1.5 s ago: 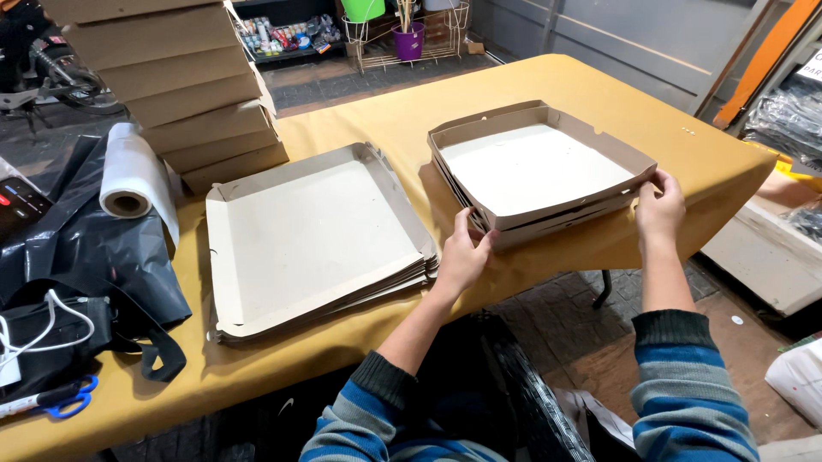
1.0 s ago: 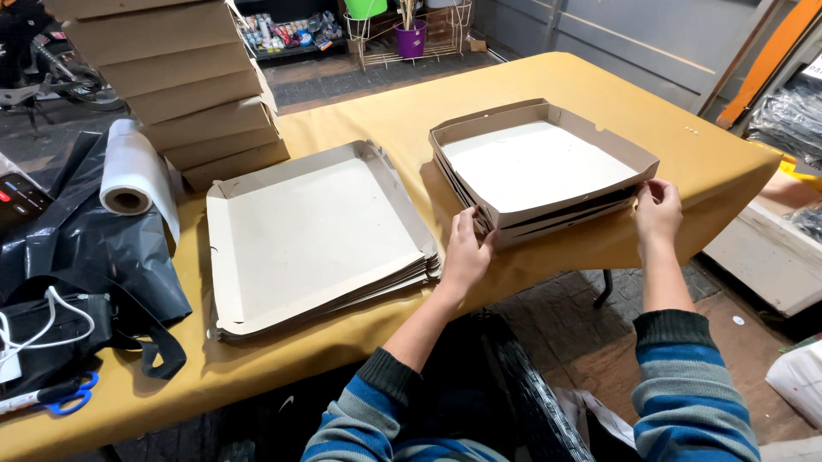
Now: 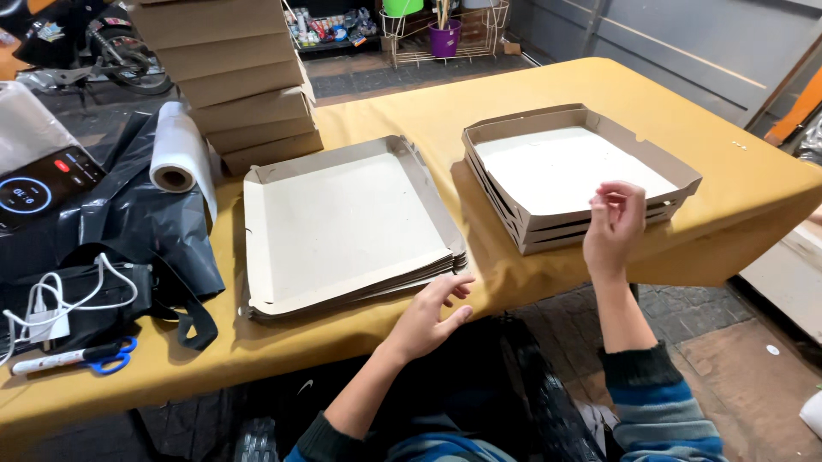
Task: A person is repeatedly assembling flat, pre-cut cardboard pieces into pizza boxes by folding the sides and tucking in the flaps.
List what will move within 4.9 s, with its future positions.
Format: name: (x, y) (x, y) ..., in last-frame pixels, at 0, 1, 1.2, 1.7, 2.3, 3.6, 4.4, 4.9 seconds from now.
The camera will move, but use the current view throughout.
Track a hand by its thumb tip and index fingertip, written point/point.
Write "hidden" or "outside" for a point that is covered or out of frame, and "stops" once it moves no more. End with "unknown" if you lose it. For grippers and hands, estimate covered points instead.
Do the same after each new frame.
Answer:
left hand: (471, 309)/(476, 277) (502, 269)/(504, 245) (544, 246)/(537, 208) (541, 223)/(544, 219) (540, 233)/(538, 226) (465, 264)/(462, 238) (356, 295)/(358, 283) (354, 283)/(358, 280)
right hand: (602, 194)/(605, 185) (644, 209)/(622, 186) (643, 217)/(624, 201) (647, 202)/(640, 201) (631, 216)/(621, 212) (543, 222)/(534, 209) (450, 250)/(443, 233) (465, 250)/(451, 236)

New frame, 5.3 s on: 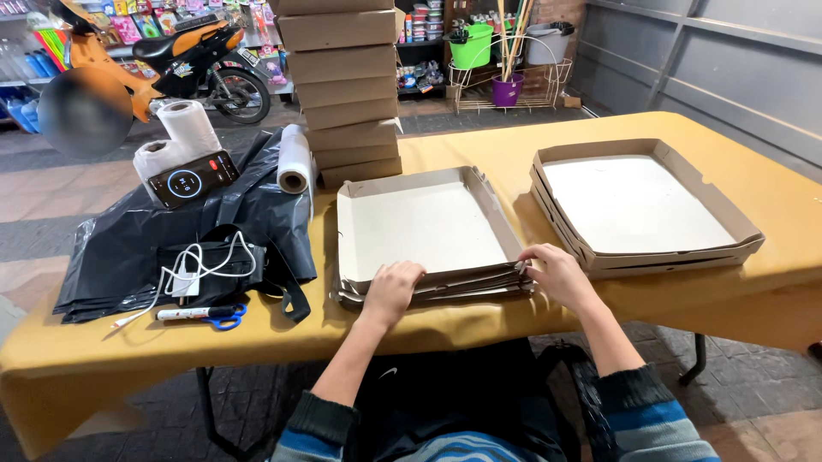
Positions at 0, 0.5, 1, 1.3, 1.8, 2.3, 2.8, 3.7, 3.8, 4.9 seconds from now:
left hand: (422, 275)/(423, 277) (426, 280)/(427, 280) (429, 281)/(430, 281) (427, 280)/(428, 281) (426, 280)/(428, 281) (423, 280)/(425, 281) (423, 283)/(424, 284) (507, 264)/(510, 257) stops
right hand: (526, 274)/(520, 261) (519, 266)/(528, 258) (511, 273)/(520, 253) (513, 266)/(518, 254) (524, 255)/(529, 255) (511, 271)/(515, 265) (522, 258)/(530, 257) (517, 264)/(523, 259) (517, 262)/(524, 259) (518, 257)/(520, 247)

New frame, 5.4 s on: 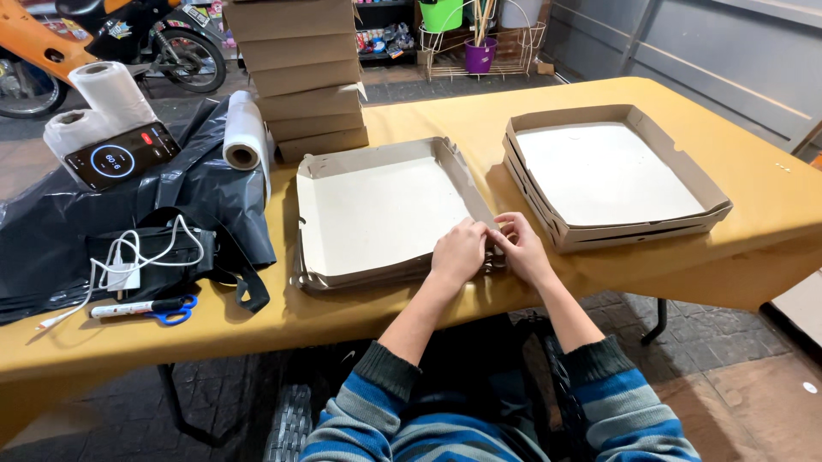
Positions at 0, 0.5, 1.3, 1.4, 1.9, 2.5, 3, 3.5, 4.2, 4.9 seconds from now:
brown cardboard pizza box tray with white inside: (388, 209) (389, 209) (393, 209) (393, 209) (398, 207) (397, 203) (399, 194) (398, 194) (401, 189) (412, 184)
left hand: (483, 237)/(488, 239) (484, 241)/(487, 237) (355, 302)/(351, 277) (348, 301)/(344, 279) (358, 284)/(365, 282) (374, 295)/(378, 288) (430, 287)/(444, 273) (474, 272)/(478, 265) (463, 250)/(473, 230) (464, 250)/(486, 232)
right hand: (491, 231)/(496, 220) (492, 232)/(497, 217) (495, 230)/(498, 224) (492, 231)/(496, 224) (496, 229)/(504, 216) (480, 238)/(484, 212) (461, 243)/(475, 208) (474, 249)/(480, 205) (473, 240)/(491, 202) (466, 248)/(492, 206)

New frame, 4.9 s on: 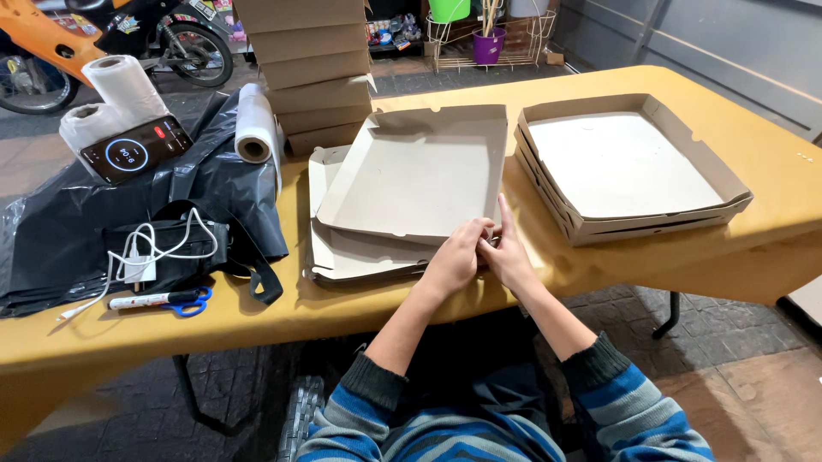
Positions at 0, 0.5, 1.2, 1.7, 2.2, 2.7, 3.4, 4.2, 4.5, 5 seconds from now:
brown cardboard pizza box tray with white inside: (419, 176) (430, 173) (464, 180) (440, 206) (430, 198) (411, 182) (389, 192) (362, 221) (369, 228) (422, 241)
left hand: (471, 242)/(494, 224) (434, 245)/(444, 219) (389, 260)/(385, 254) (393, 289)/(394, 286) (430, 273)/(435, 267) (442, 250)/(453, 245) (444, 261)/(438, 258) (445, 275)/(440, 272) (405, 295)/(405, 284) (372, 339)/(361, 335)
right hand: (474, 240)/(500, 198) (511, 205)/(527, 182) (576, 189)/(568, 185) (555, 194)/(548, 192) (497, 215)/(524, 185) (446, 236)/(472, 206) (466, 249)/(483, 214) (468, 253)/(471, 231) (488, 245)/(479, 229) (553, 234)/(529, 237)

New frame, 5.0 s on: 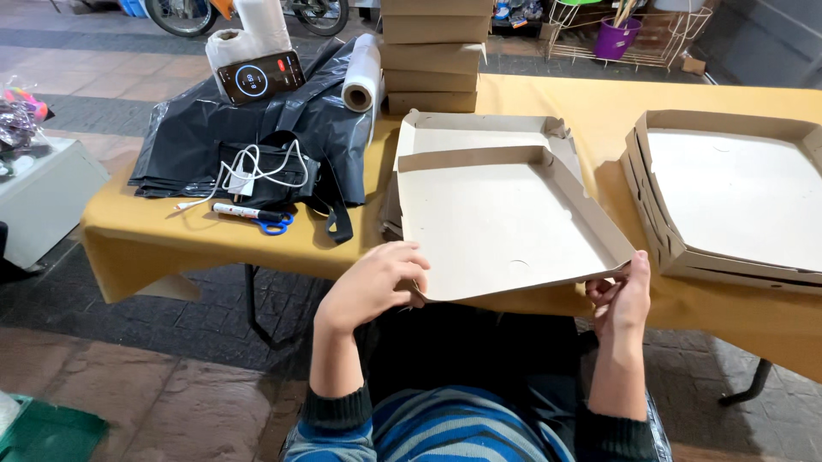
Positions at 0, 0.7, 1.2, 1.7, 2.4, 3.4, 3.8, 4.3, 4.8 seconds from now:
brown cardboard pizza box tray with white inside: (501, 225) (508, 203) (501, 193) (497, 191) (505, 178) (503, 202) (506, 208) (511, 206) (518, 211)
left hand: (428, 304)/(419, 297) (523, 304)/(518, 295) (545, 283)/(545, 276) (538, 271)/(546, 266) (531, 279)/(557, 256) (439, 267)/(443, 227) (425, 274)/(424, 258) (416, 276)/(423, 261) (458, 292)/(457, 291)
right hand: (648, 255)/(617, 251) (568, 258)/(588, 238) (567, 262)/(582, 236) (560, 268)/(581, 239) (558, 265)/(585, 248) (610, 271)/(611, 253) (624, 270)/(624, 259) (626, 266)/(630, 258) (580, 264)/(637, 255)

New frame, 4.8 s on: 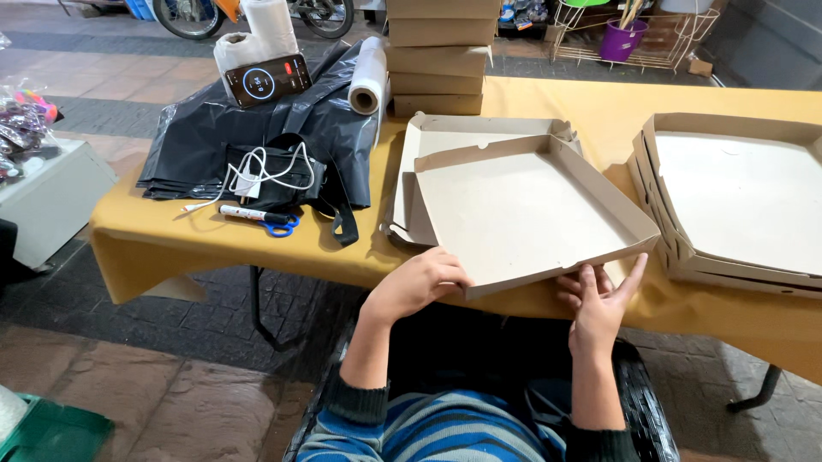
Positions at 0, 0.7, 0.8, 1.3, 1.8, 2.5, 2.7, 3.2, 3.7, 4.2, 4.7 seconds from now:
brown cardboard pizza box tray with white inside: (524, 214) (498, 209) (497, 208) (496, 208) (563, 151) outside (818, 200) (783, 196) stops
left hand: (464, 296)/(463, 295) (426, 253)/(409, 232) (425, 246)/(407, 228) (397, 235)/(407, 213) (449, 215)/(441, 187) (708, 244)/(705, 229) (717, 258)/(714, 247) (687, 244)/(711, 221) (569, 242)/(575, 225) (483, 244)/(485, 243) (481, 244)/(483, 242)
right hand: (587, 268)/(645, 259) (614, 268)/(618, 250) (613, 267)/(612, 250) (608, 262)/(608, 263) (701, 247)/(704, 233) outside outside outside outside (655, 219)/(650, 211) (594, 252)/(605, 236)

